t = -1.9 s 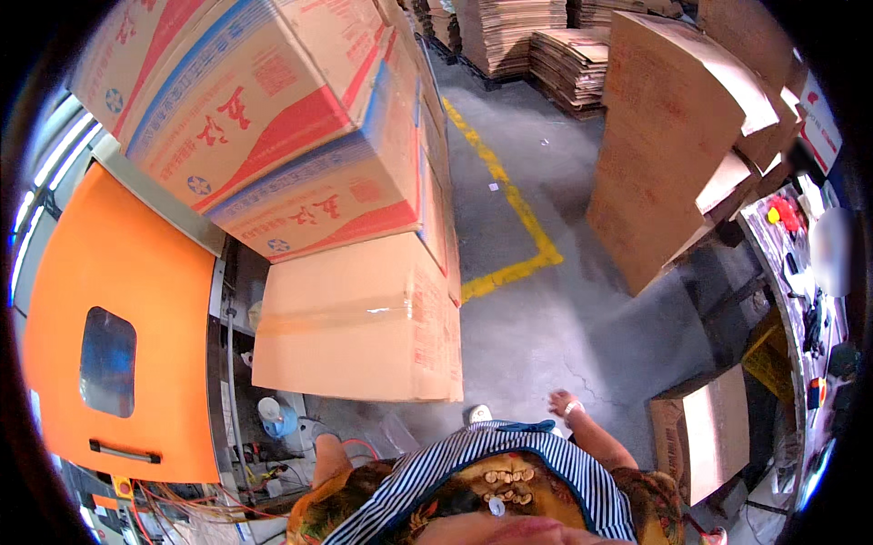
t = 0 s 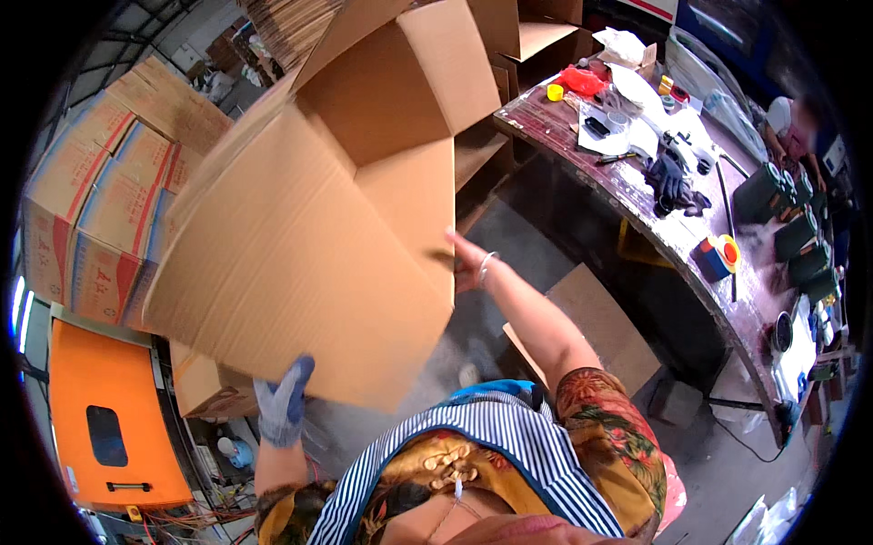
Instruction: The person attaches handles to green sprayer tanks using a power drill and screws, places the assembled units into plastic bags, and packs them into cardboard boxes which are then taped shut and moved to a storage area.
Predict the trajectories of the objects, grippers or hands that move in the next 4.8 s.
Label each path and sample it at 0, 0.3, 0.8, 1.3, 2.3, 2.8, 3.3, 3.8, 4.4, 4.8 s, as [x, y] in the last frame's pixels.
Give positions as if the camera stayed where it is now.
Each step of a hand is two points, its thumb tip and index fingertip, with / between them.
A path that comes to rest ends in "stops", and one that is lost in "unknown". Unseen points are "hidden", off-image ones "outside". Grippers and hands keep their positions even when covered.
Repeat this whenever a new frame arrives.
large open cardboard box: [327, 218] [329, 271] [532, 352] [576, 374] [617, 365] [629, 343] [629, 339] [632, 349] [659, 337] [658, 333]
left hand: [298, 357]/[281, 331] [276, 429]/[263, 399] [407, 404]/[420, 392] [455, 425]/[438, 413] [650, 420]/[646, 394] [655, 402]/[657, 379] [653, 396]/[656, 373] [653, 400]/[656, 376] [679, 374]/[677, 354] [679, 382]/[674, 366]
right hand: [446, 232]/[441, 258] [444, 329]/[444, 326] [597, 441]/[599, 442] [578, 443]/[582, 444] [628, 441]/[630, 439] [674, 488]/[670, 490] [644, 508]/[639, 511] [649, 508]/[644, 509] [662, 489]/[656, 492] [652, 476]/[649, 479]

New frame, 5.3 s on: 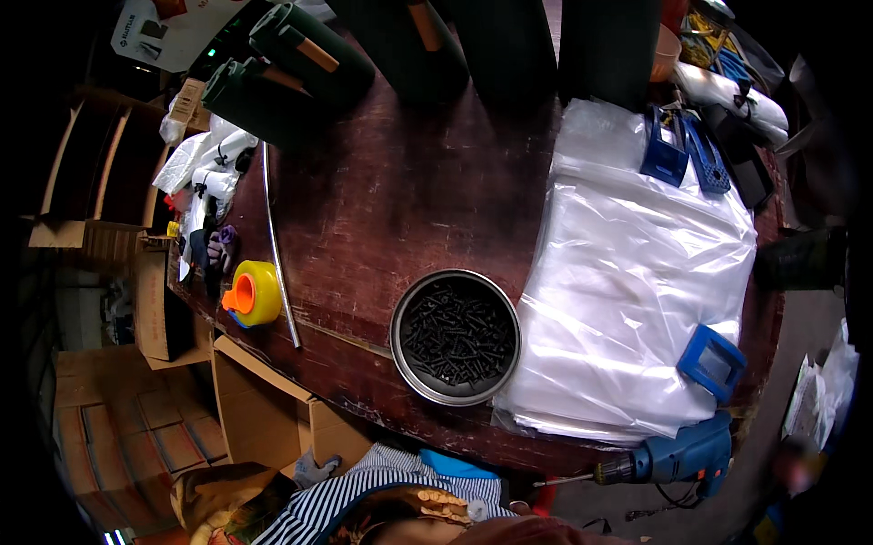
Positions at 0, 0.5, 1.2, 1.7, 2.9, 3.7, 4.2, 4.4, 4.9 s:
large open cardboard box: [280, 416] [289, 430] [305, 418] stops
L-shaped metal rod: [274, 238] [274, 238] [265, 213] [269, 191] [279, 357] [244, 96] [331, 75] [273, 221] [287, 316]
green jug with wooden handle: [259, 106] [259, 106] [259, 106] [259, 106] [259, 106] [259, 106] [259, 106] [294, 210] [288, 321]
green jug with wooden handle: [314, 57] [314, 57] [314, 57] [314, 57] [314, 57] [314, 57] [314, 57] [353, 143] [270, 253]
green jug with wooden handle: [406, 44] [406, 44] [406, 44] [406, 44] [406, 44] [406, 44] [406, 44] [358, 50] [245, 197]
green jug with wooden handle: [505, 48] [505, 48] [505, 48] [505, 48] [505, 48] [505, 48] [505, 48] [505, 48] [390, 131]
green jug with wooden handle: hidden outside outside outside outside outside outside outside [260, 75]
left hand: [338, 464]/[330, 447] [343, 454]/[331, 435] [325, 286]/[306, 279] [316, 254]/[320, 259] [355, 461]/[358, 444] [250, 173]/[254, 177] [270, 198]/[278, 197] [256, 241]/[266, 239] [268, 371]/[277, 360]
right hand: [510, 501]/[510, 494] [546, 454]/[547, 447] [596, 483]/[599, 474] [461, 445]/[451, 440] [447, 436]/[443, 436] [446, 445]/[441, 441] [448, 445]/[443, 440] [442, 443]/[439, 441] [442, 440]/[441, 438]

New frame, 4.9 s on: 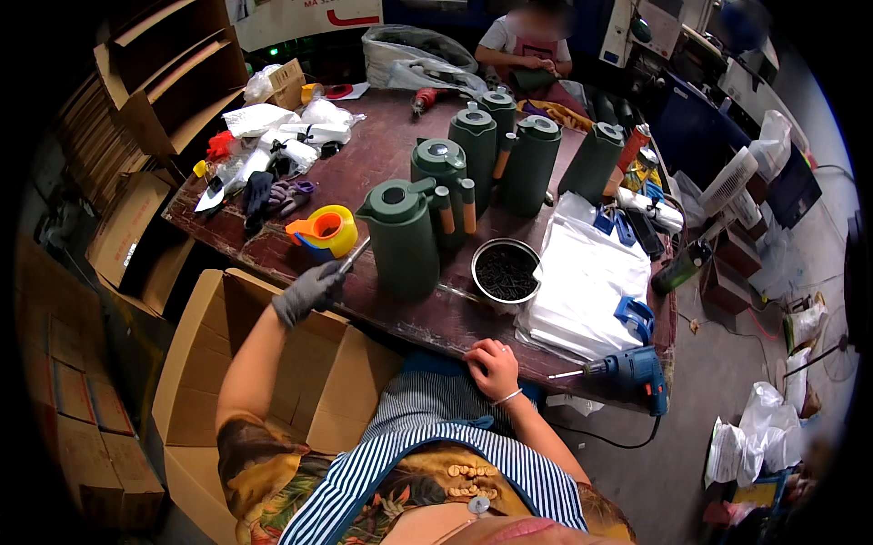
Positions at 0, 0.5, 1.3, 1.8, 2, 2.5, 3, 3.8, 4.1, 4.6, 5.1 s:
L-shaped metal rod: [357, 253] [391, 343] [330, 196] [339, 181] [349, 212] stops
green jug with wooden handle: [402, 234] [433, 297] [444, 305] [444, 305] [444, 305] [421, 384] [473, 391] [480, 397] stops
green jug with wooden handle: [439, 184] [451, 210] [439, 222] stops
green jug with wooden handle: [472, 150] [468, 160] [443, 157] stops
green jug with wooden handle: [531, 163] [527, 170] [510, 211] stops
green jug with wooden handle: [593, 161] [593, 161] [559, 153] [547, 195] stops
green jug with wooden handle: [496, 116] [477, 121] [477, 126] [477, 126] [477, 126] hidden hidden hidden hidden hidden hidden
blue power drill: [632, 371] [632, 371] [632, 371] [632, 371] [632, 371] [630, 361] [593, 378] [589, 382] [588, 381] [572, 380] [572, 379]
left hand: [342, 276]/[348, 274] [393, 367]/[394, 357] [341, 274]/[340, 269] [356, 256]/[327, 225] [479, 267]/[448, 197] [380, 372]/[355, 315] [439, 367]/[424, 328] [519, 282]/[518, 267] [519, 281]/[521, 268] [474, 314]/[477, 313] [473, 316]/[477, 314]
right hand: [469, 362]/[469, 359] [566, 226]/[571, 211] [576, 146]/[585, 139] [570, 162]/[581, 145] [573, 220]/[587, 192] [646, 401]/[666, 381] [606, 428]/[624, 407] [597, 418]/[607, 407] [596, 419]/[608, 406] [580, 420]/[589, 413] [578, 420]/[588, 413]

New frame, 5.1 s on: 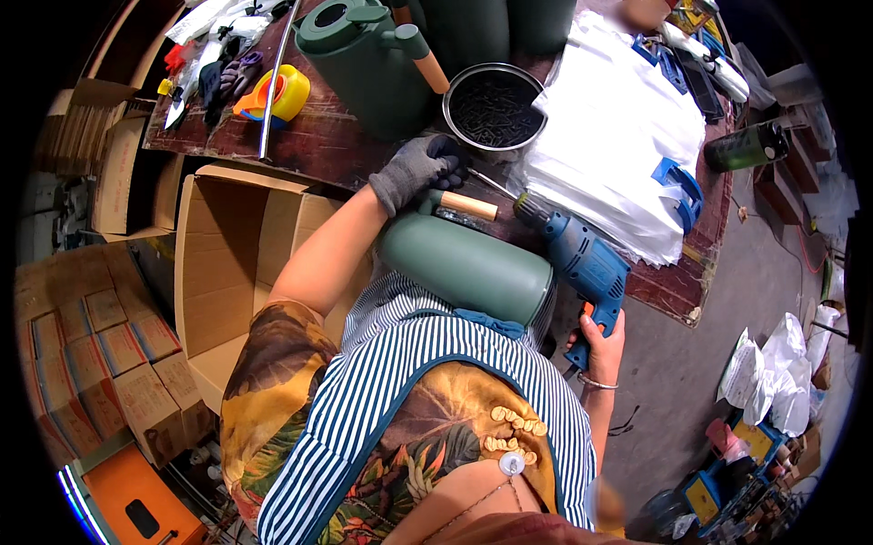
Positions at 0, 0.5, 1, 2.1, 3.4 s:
green jug with wooden handle: [467, 266] [467, 266] [463, 272] [458, 265] [500, 220]
blue power drill: [587, 256] [586, 254] [628, 295] [598, 271] [689, 268]
small black screw: [464, 166] [465, 167] [521, 235] hidden hidden
left hand: [454, 163]/[462, 160] [459, 162]/[461, 156] [454, 217]/[463, 191] [444, 173]/[463, 179] [535, 310]/[536, 305]
right hand: [584, 316]/[600, 306] [591, 311]/[598, 304] [660, 332]/[633, 336] [646, 294]/[607, 305] [639, 166]/[670, 143]

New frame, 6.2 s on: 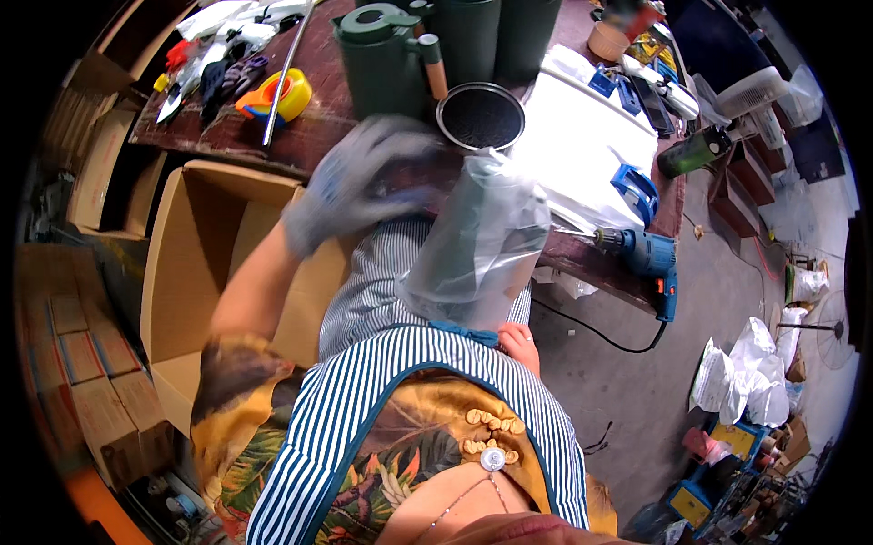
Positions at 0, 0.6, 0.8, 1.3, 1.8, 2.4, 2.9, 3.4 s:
green jug with wooden handle: [477, 248] [206, 257] [192, 252] [263, 228] stops
green jug with wooden handle: [382, 61] [382, 61] [382, 61] [382, 61] [335, 173] [440, 262] stops
blue power drill: [648, 255] [648, 255] [648, 255] [648, 255] [648, 255] [618, 262] [582, 246] [577, 248]
clear plastic bag: [480, 243] [222, 251] [189, 251] [263, 228] stops
left hand: [427, 227]/[447, 187] [176, 269]/[180, 236] [242, 240]/[244, 235] [293, 130]/[292, 99] [279, 153]/[279, 120] [415, 193]/[414, 162] [464, 130]/[475, 114] [416, 168]/[423, 160]
right hand: [490, 351]/[494, 340] [484, 319]/[485, 314] [479, 303]/[481, 298] [481, 314]/[481, 306] [648, 319]/[676, 295] [620, 332]/[637, 318] [582, 323]/[608, 303] [579, 309]/[592, 298]

